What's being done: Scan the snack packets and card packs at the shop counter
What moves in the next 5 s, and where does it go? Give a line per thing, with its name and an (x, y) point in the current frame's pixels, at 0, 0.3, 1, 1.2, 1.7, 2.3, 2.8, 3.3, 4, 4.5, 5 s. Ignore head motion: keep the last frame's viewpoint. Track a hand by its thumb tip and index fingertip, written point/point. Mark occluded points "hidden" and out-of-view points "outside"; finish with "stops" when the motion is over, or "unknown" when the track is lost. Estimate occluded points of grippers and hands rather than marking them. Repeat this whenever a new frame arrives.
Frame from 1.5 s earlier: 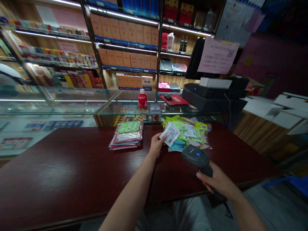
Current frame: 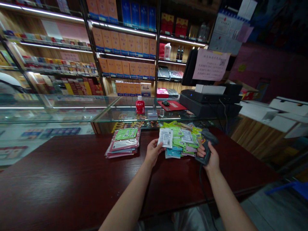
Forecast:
black handheld barcode scanner: (207, 145) (207, 147) (206, 147) (206, 148) (206, 149) (206, 149) (204, 148) (196, 157) (192, 155) (204, 144) (205, 144)
white snack packet: (166, 138) (168, 133) (174, 128) (174, 128) (174, 128) (174, 128) (174, 128) (174, 128) (174, 128) (174, 128) hidden
green snack packet: (123, 134) (123, 134) (123, 134) (123, 134) hidden hidden (154, 127) (161, 130) (161, 130) (161, 131) (174, 129)
left hand: (164, 143)/(162, 141) (166, 137)/(164, 135) (167, 133)/(168, 130) (155, 132)/(156, 129) (130, 134)/(122, 134) unknown
right hand: (208, 141)/(203, 142) (208, 142)/(204, 143) (206, 143)/(202, 144) (206, 145)/(202, 144) (205, 146)/(202, 145) (205, 146)/(202, 145) (203, 145)/(200, 146) (189, 160)/(189, 158) (185, 158)/(186, 158) (206, 140)/(200, 141) (206, 140)/(201, 142)

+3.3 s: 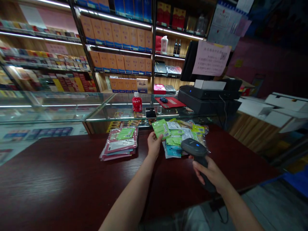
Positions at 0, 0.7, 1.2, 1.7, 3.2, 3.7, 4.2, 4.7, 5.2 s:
black handheld barcode scanner: (199, 158) (195, 156) (206, 143) (207, 143) (206, 147) (202, 153) (196, 161) (204, 155) (206, 146)
green snack packet: (161, 129) (160, 129) (161, 130) (175, 128) stops
green snack packet: (126, 133) (126, 133) (126, 133) (126, 133) (128, 127) (163, 130) (163, 131) stops
left hand: (163, 135)/(160, 134) (163, 135)/(159, 134) (162, 135)/(159, 135) (174, 131)/(171, 131) (133, 132)/(126, 128) (164, 135)/(160, 134) (164, 137)/(161, 136) stops
right hand: (192, 161)/(191, 159) (188, 159)/(188, 159) (208, 139)/(202, 140) (208, 139)/(203, 140) (206, 143)/(202, 143) (196, 153)/(194, 153) (188, 165)/(188, 165) (200, 152)/(197, 153) (205, 144)/(202, 142)

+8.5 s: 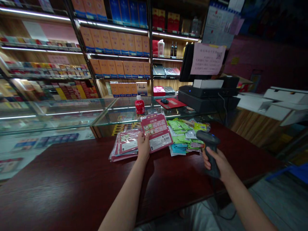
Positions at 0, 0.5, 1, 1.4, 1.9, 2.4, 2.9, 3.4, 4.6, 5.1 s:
black handheld barcode scanner: (210, 148) (199, 163) (203, 157) (211, 140) (213, 143) (213, 143) (213, 143) (213, 143) (213, 144) (213, 146)
dark pink card pack: (156, 132) (157, 133) (156, 133) (154, 133) (167, 138) (172, 135) (179, 128) (182, 128) (159, 133) (144, 140)
left hand: (149, 133)/(148, 133) (149, 134)/(149, 133) (149, 133)/(148, 133) (147, 133)/(146, 134) (158, 135)/(156, 137) (159, 138)/(159, 134) (163, 130)/(165, 129) (168, 130)/(170, 130) (150, 138)/(148, 137) (136, 142)/(135, 141)
right hand: (206, 149)/(202, 148) (193, 168)/(192, 166) (199, 157)/(196, 156) (213, 137)/(207, 137) (214, 140)/(209, 138) (214, 140)/(209, 139) (213, 139)/(209, 139) (214, 139)/(210, 139) (213, 142)/(209, 141) (212, 143)/(208, 141)

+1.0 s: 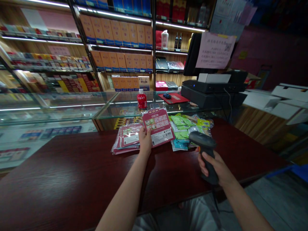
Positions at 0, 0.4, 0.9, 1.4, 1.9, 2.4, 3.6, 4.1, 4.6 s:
black handheld barcode scanner: (206, 153) (215, 136) (216, 139) (216, 139) (216, 139) (216, 139) (216, 140) stops
dark pink card pack: (158, 127) (156, 127) (170, 132) (175, 129) (182, 122) (186, 122) (161, 127) (146, 133) (155, 138)
left hand: (150, 127)/(150, 127) (149, 127)/(148, 128) (159, 129)/(158, 131) (161, 132)/(161, 128) (165, 124)/(167, 123) (170, 125)/(172, 124) (152, 132)/(149, 131) (137, 135)/(136, 135) (146, 138)/(148, 139)
right hand: (201, 153)/(198, 152) (217, 133)/(210, 133) (217, 136)/(212, 134) (218, 136)/(212, 135) (216, 135)/(212, 134) (217, 135)/(213, 135) (216, 138)/(212, 137) stops

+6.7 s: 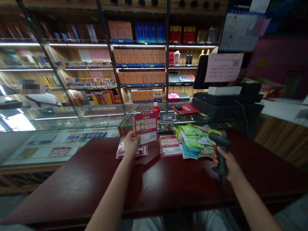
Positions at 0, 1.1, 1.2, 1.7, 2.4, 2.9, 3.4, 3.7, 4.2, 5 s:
black handheld barcode scanner: (221, 152) (202, 163) (202, 163) (214, 151) (219, 151) (219, 153) (218, 154) (219, 154) (210, 154) (199, 168)
dark pink card pack: (146, 128) (164, 133) (163, 134) (166, 141) (169, 146) stops
dark pink card pack: (138, 148) (138, 148) (138, 148) (138, 148) (138, 148) (138, 148) (138, 148) (128, 141) (163, 136) (164, 137)
left hand: (140, 136)/(138, 134) (159, 140)/(157, 140) (159, 140)/(157, 140) (160, 143)/(159, 143) (173, 156)/(167, 145) (158, 145)/(152, 138) (131, 148)/(116, 151) (123, 144)/(117, 143) (158, 145)/(157, 143) (159, 147)/(158, 146)
right hand: (216, 148)/(214, 147) (193, 165)/(195, 166) (193, 164)/(195, 166) (211, 147)/(207, 149) (218, 147)/(215, 147) (218, 150)/(215, 149) (217, 151)/(215, 152) (217, 152)/(216, 152) (204, 153)/(202, 151) (191, 170)/(192, 170)

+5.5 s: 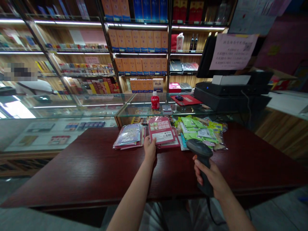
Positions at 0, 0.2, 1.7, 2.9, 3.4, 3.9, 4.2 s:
black handheld barcode scanner: (204, 161) (204, 158) (203, 140) (192, 144) (191, 145) (193, 143) (198, 141)
dark pink card pack: (161, 130) (164, 136) (170, 135) stops
lavender card pack: (129, 135) (129, 135) (130, 133) (159, 123) (156, 123) (158, 127) (160, 130)
left hand: (156, 137)/(153, 137) (157, 138)/(156, 137) (134, 137)/(121, 138) (153, 135)/(151, 134) (152, 135)/(150, 133) unknown
right hand: (194, 160)/(194, 159) (196, 158)/(196, 157) (204, 139)/(198, 138) (189, 148)/(187, 145) (187, 148)/(186, 147) (190, 145)/(188, 145) (195, 140)/(192, 140)

